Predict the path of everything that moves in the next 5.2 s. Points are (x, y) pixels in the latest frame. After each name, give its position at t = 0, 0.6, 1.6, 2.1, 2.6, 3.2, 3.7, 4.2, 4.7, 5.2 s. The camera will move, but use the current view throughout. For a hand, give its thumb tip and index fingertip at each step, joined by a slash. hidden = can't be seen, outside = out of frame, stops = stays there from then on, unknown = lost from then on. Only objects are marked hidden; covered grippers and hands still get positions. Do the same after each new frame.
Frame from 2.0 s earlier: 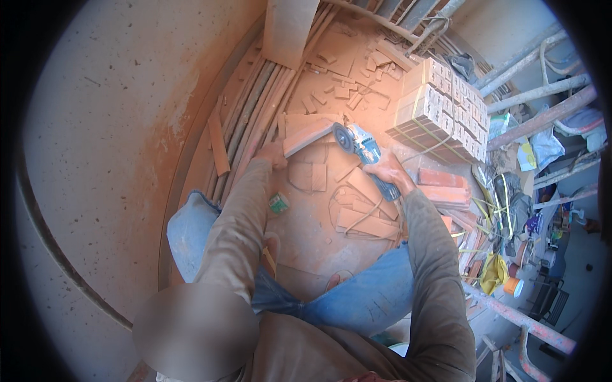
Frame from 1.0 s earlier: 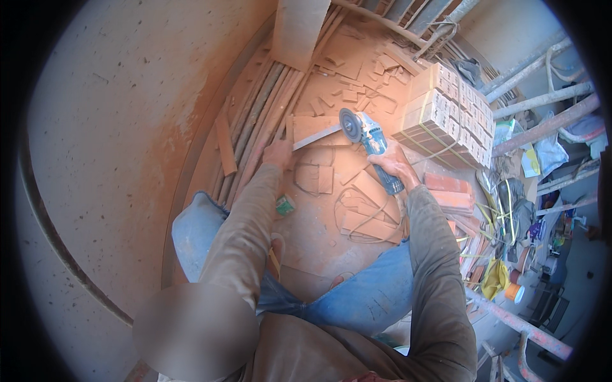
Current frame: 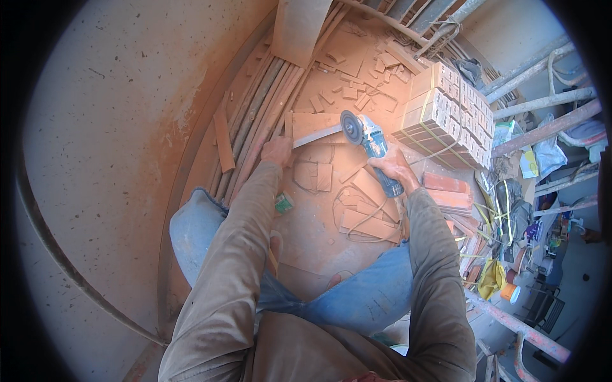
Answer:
blue angle grinder: (376, 146) (375, 148) (376, 150) (376, 150) (376, 149) (375, 149) (375, 148) (374, 149) (378, 149) (393, 147)
long terracotta tile: (318, 136) (318, 136) (322, 138) (321, 139) (321, 140) (321, 139) (321, 140) (321, 139) (322, 139) (328, 148)
left hand: (285, 146)/(286, 146) (288, 151)/(287, 148) (288, 150)/(288, 147) (288, 150)/(288, 148) (288, 150)/(289, 147) (288, 149)/(288, 147) (288, 150)/(289, 148) (289, 150)/(289, 147) (289, 151)/(288, 147) (307, 172)/(296, 158)
right hand: (371, 161)/(375, 152) (371, 163)/(375, 152) (373, 165)/(377, 156) (372, 165)/(377, 156) (372, 164)/(376, 155) (371, 164)/(376, 154) (371, 164)/(376, 156) (371, 164)/(376, 156) (373, 165)/(378, 156) (387, 160)/(393, 151)

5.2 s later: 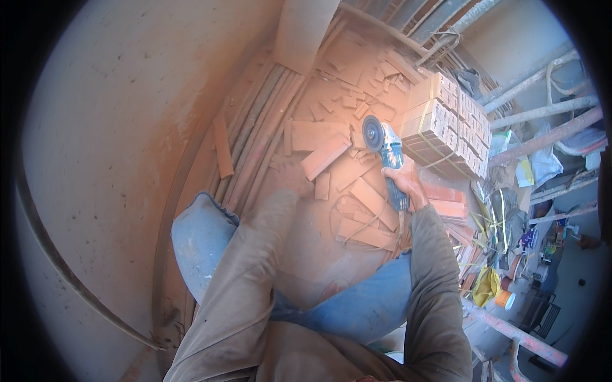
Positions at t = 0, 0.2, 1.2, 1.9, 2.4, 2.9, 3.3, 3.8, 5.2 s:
blue angle grinder: (391, 157) (393, 157) (380, 154) (361, 144) (357, 139) (356, 139) (356, 140) (356, 140) (352, 135)
left hand: (305, 180)/(294, 166) (315, 185)/(298, 172) (325, 169)/(326, 171) (330, 174)/(332, 182) stops
right hand: (385, 170)/(391, 160) (387, 170)/(391, 162) (375, 167)/(378, 163) (356, 158)/(362, 154) (352, 154)/(359, 151) (350, 153)/(358, 149) (351, 153)/(358, 150) (351, 154)/(358, 151) (347, 149)/(355, 146)

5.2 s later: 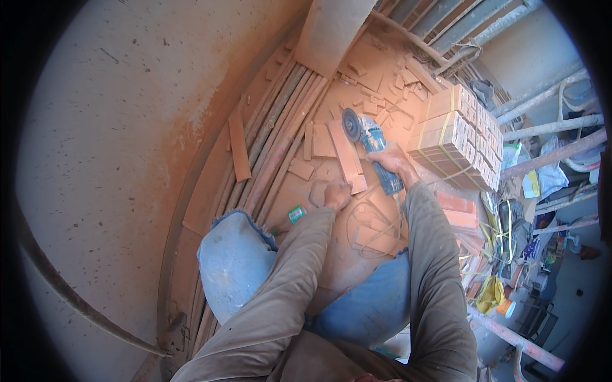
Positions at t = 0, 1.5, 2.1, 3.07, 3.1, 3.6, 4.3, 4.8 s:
blue angle grinder: (374, 142) (382, 161) (383, 170) (390, 183) (390, 183) (389, 181) (381, 162) (377, 149)
right hand: (369, 157)/(376, 154) (378, 175)/(383, 169) (380, 183)/(386, 177) (386, 197)/(391, 191) (386, 197)/(392, 192) (385, 197)/(390, 188) (377, 175)/(383, 170) (373, 163)/(381, 160)

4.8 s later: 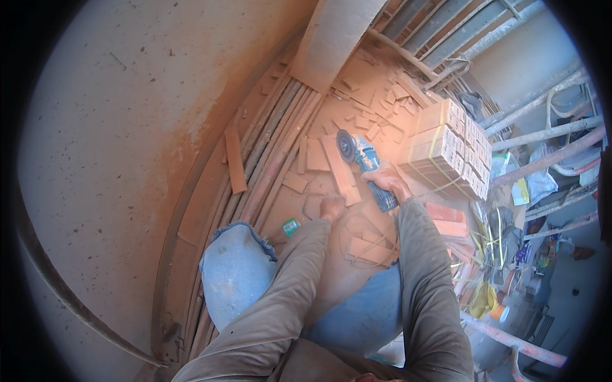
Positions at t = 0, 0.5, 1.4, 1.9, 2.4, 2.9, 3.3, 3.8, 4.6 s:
blue angle grinder: (368, 162) (367, 159) (369, 165) (374, 175) (380, 187) (381, 189) (377, 177) (372, 168) (370, 160)
right hand: (364, 177)/(372, 174) (363, 173)/(370, 169) (365, 178)/(373, 174) (370, 188)/(378, 184) (377, 201)/(383, 192) (379, 203)/(384, 197) (375, 191)/(382, 183) (370, 181)/(377, 175) (368, 173)/(374, 169)

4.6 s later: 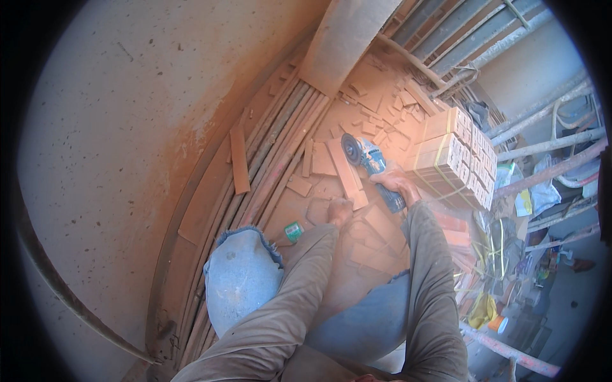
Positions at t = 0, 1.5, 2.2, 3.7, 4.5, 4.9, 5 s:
blue angle grinder: (375, 165) (371, 162) (374, 167) (377, 174) (381, 183) (383, 192) (383, 192)
right hand: (373, 179)/(378, 175) (369, 176)/(376, 173) (372, 181)/(378, 175) (374, 188)/(381, 183) (378, 198)/(384, 190) (382, 206)/(387, 197) (382, 207)/(386, 198)

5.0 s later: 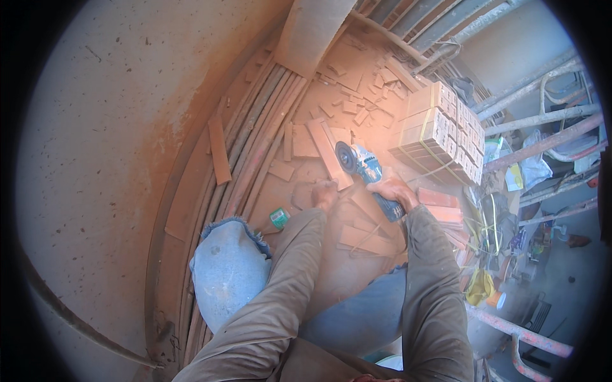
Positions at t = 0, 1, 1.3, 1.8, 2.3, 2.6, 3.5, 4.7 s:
blue angle grinder: (370, 172) (369, 171) (371, 174) (368, 170) (366, 163) (367, 166) (363, 156) (355, 143)
right hand: (369, 187)/(373, 178) (368, 185)/(373, 178) (370, 188)/(374, 180) (367, 185)/(373, 178) (363, 177)/(369, 171) (365, 181)/(372, 174) (360, 169)/(366, 164) (352, 157)/(359, 153)

